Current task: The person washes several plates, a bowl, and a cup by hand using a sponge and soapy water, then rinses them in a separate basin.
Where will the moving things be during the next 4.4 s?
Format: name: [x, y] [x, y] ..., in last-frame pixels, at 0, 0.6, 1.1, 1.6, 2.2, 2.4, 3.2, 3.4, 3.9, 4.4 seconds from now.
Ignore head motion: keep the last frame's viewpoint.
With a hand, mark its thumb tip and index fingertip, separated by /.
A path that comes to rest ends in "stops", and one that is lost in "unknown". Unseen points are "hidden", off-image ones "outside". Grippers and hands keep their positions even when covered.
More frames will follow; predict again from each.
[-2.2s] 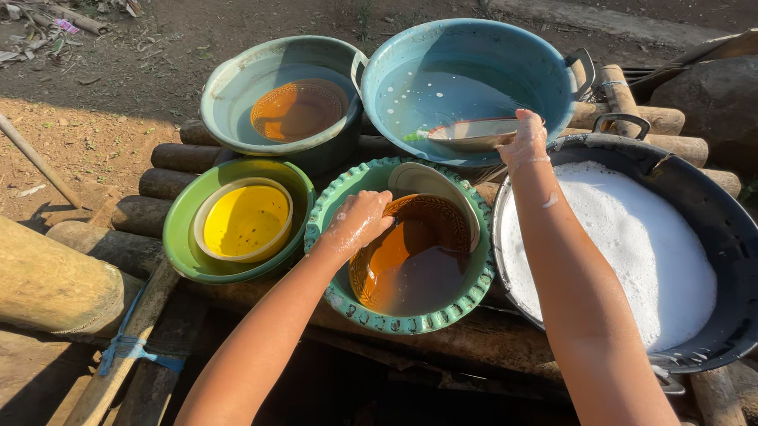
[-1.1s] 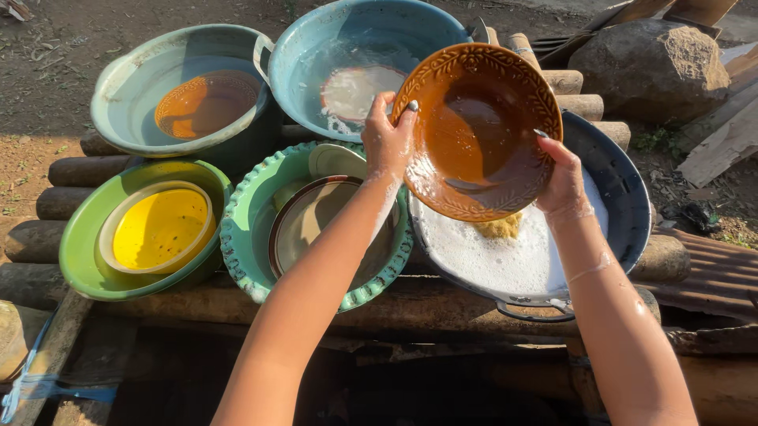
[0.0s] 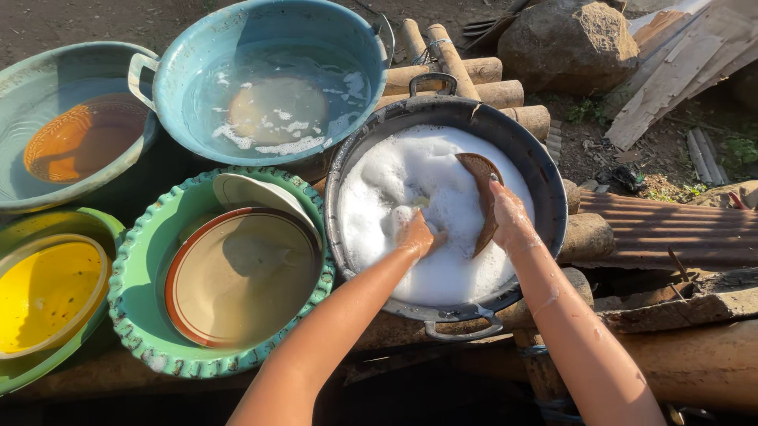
brown glazed embossed plate: [482, 199] [470, 198] [475, 216] [465, 198] [472, 208] [477, 205] [480, 187] [473, 220] [506, 166] [508, 171]
yellow mesh sponge: [420, 207] [440, 183] [462, 156] [462, 196] [461, 242] [471, 232] [474, 173] [475, 156] [386, 218] [386, 218]
left hand: [435, 233]/[425, 213] [423, 228]/[425, 214] [480, 177]/[470, 159] [422, 213]/[421, 204] [460, 249]/[465, 237] [464, 245]/[470, 232] [460, 223]/[456, 208] [471, 185]/[466, 167] [415, 249]/[411, 239] [408, 247]/[408, 236]
right hand: [497, 178]/[485, 180] [493, 183]/[484, 183] [485, 184]/[473, 187] [484, 181]/[474, 180] [498, 181]/[489, 182] [500, 183]/[492, 183] [491, 183]/[482, 183] [487, 186]/[477, 185] [546, 170]/[546, 157] [562, 182]/[557, 169]

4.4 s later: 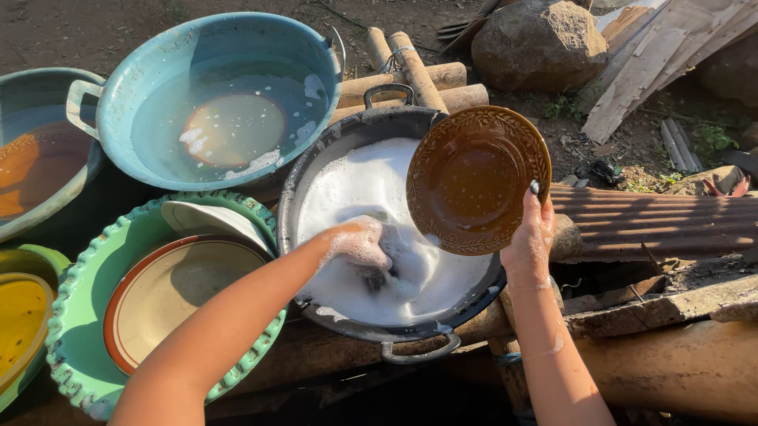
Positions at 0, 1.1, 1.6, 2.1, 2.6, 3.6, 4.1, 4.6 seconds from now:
brown glazed embossed plate: [478, 180] [455, 236] [460, 203] [454, 216] [472, 191] [427, 215] [402, 151] [429, 173]
yellow mesh sponge: [353, 237] [353, 237] [353, 237] [353, 237] [375, 207] [421, 149] [408, 177] [368, 217]
steel wool scrubber: [374, 263] [445, 173] [399, 213] [442, 164] [417, 212] hidden hidden hidden
left hand: [383, 262]/[384, 249] [465, 193]/[442, 159] [403, 242]/[388, 220] [455, 199]/[442, 170] [381, 246]/[379, 223] [440, 165]/[431, 135] [435, 137]/[438, 137] [374, 160]/[381, 161]
right hand: [533, 190]/[528, 177] [461, 244]/[457, 204] [485, 205]/[491, 187] [468, 210]/[472, 191] [502, 204]/[507, 187] [477, 199]/[468, 191] [438, 177]/[433, 149] [494, 164]/[484, 154]

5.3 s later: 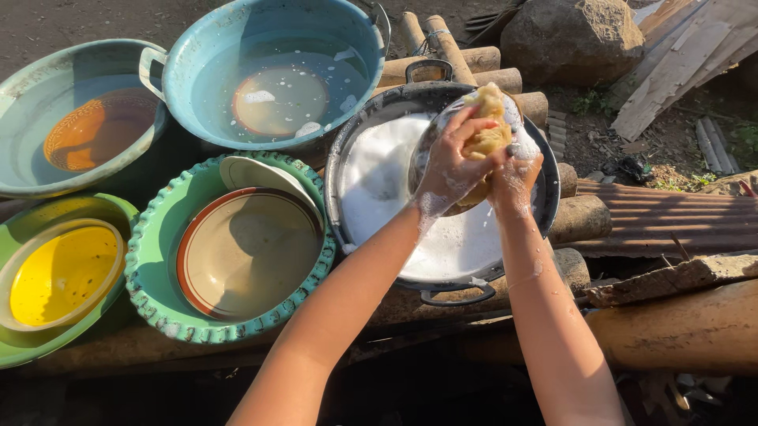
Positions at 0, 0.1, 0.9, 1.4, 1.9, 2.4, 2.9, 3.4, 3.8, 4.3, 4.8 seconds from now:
brown glazed embossed plate: [464, 154] [454, 148] [479, 136] [353, 54] [295, 115] [279, 99] stops
cream plate with red-brown rim: [250, 253] [250, 253] [250, 253] [250, 253] [275, 253] [205, 215] [391, 116] [478, 179] [472, 194] [469, 194] [473, 202]
yellow mesh sponge: [486, 128] [487, 111] [395, 208] [339, 200] [339, 200] [339, 200] [339, 200] [413, 203] [452, 205] [454, 174] [456, 146]
left hand: [500, 152]/[492, 126] [510, 136]/[488, 101] [404, 165]/[403, 169] [291, 200]/[281, 150] [260, 225]/[247, 212] [225, 165]/[228, 161] [322, 114]/[329, 125] [406, 214]/[397, 212] [452, 210]/[450, 202] [426, 226]/[426, 217] [464, 165]/[459, 149]
right hand: [494, 138]/[497, 128] [492, 137]/[491, 123] [547, 119]/[536, 113] [371, 43]/[380, 39] [315, 128]/[315, 122] [345, 148]/[347, 136] [458, 127]/[443, 123] [512, 170]/[509, 161] [504, 178]/[496, 178] [487, 179]/[482, 176] [485, 183]/[483, 182]

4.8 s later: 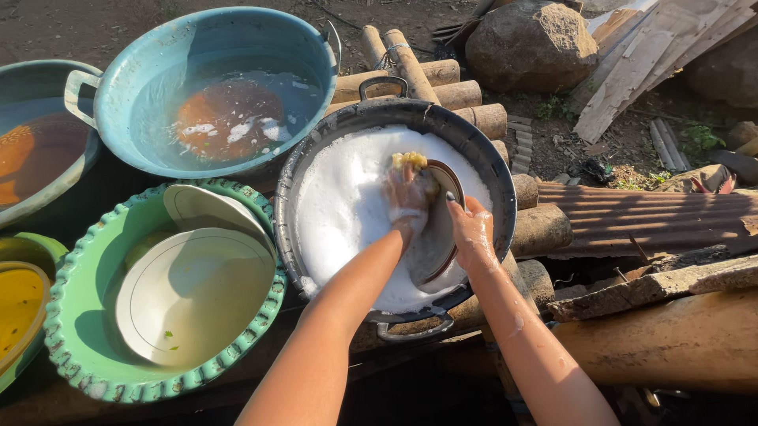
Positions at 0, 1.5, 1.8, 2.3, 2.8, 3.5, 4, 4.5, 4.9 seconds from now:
cream plate with red-brown rim: [436, 222] [436, 211] [440, 203] [416, 172] [443, 179] [410, 193] [400, 172] [420, 172] [405, 139]
yellow mesh sponge: [411, 168] [409, 192] [394, 191] [373, 190] [354, 189] [404, 100] [426, 154] [375, 177] [362, 237]
left hand: [430, 180]/[424, 164] [421, 202]/[410, 184] [454, 195]/[454, 193] [363, 151]/[377, 148] [370, 218]/[358, 208] [418, 107]/[402, 108] [449, 165]/[437, 163] [364, 154]/[363, 150] [332, 232]/[359, 201]
right hand: [450, 200]/[448, 198] [466, 195]/[461, 190] [466, 188]/[458, 185] [481, 165]/[467, 171] [493, 152]/[486, 163] [460, 158]/[454, 145] [456, 155]/[449, 148] [490, 144]/[479, 132] [484, 106]/[475, 96]

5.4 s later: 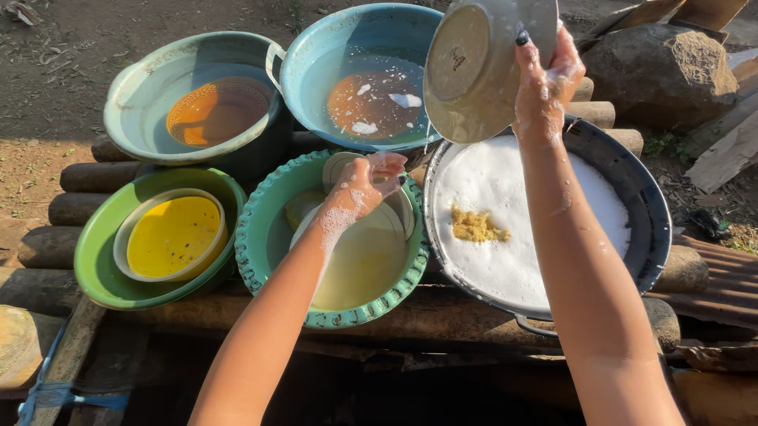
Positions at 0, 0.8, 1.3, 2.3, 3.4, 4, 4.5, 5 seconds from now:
cream plate with red-brown rim: [488, 65] [384, 108] [392, 97] stops
white plate with thin rim line: [352, 252] [352, 252] [352, 252] [346, 251] [339, 211] [571, 158] [536, 210] [531, 218]
yellow mesh sponge: [477, 226] [477, 226] [480, 224] [473, 229] [492, 220] [483, 230] hidden hidden
left hand: [399, 184]/[402, 162] [416, 227]/[420, 222] [453, 219]/[456, 219] [383, 195]/[380, 198] [211, 223]/[194, 230] [472, 257]/[479, 218] [499, 238]/[498, 208] [489, 210]/[487, 190]
right hand: [523, 41]/[535, 15] [407, 120]/[402, 105] [476, 245]/[461, 199] [471, 242]/[463, 204] [362, 188]/[360, 180] [616, 156]/[625, 137] [558, 193]/[560, 190] [558, 197]/[548, 196]

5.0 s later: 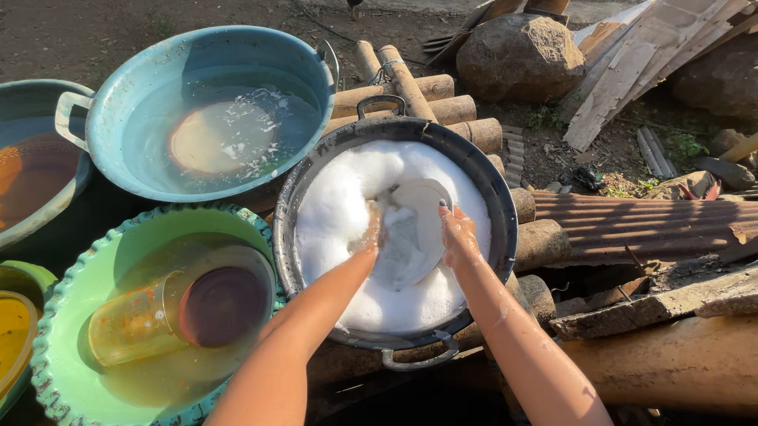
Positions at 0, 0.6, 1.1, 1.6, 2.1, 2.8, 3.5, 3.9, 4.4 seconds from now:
white plate with thin rim line: [418, 231] [425, 225] [430, 222] [420, 219] [425, 225] [399, 184] [455, 188] [447, 174] [441, 174]
yellow mesh sponge: hidden [394, 188] [417, 182] [410, 185] [403, 188] hidden hidden [463, 172] [394, 203]
left hand: [393, 222]/[388, 202] [406, 199]/[407, 182] [436, 195]/[428, 174] [399, 213]/[386, 199] [424, 203]/[403, 191] [388, 163]/[384, 161] [371, 202]/[360, 189] [476, 184]/[439, 146] [401, 190]/[384, 176]
right hand: [440, 204]/[435, 204] [446, 200]/[438, 208] [447, 207]/[440, 202] [440, 203]/[436, 201] [439, 201]/[432, 199] [426, 180]/[431, 166] [491, 161]/[490, 165] [475, 155]/[462, 151] [486, 162]/[477, 157]

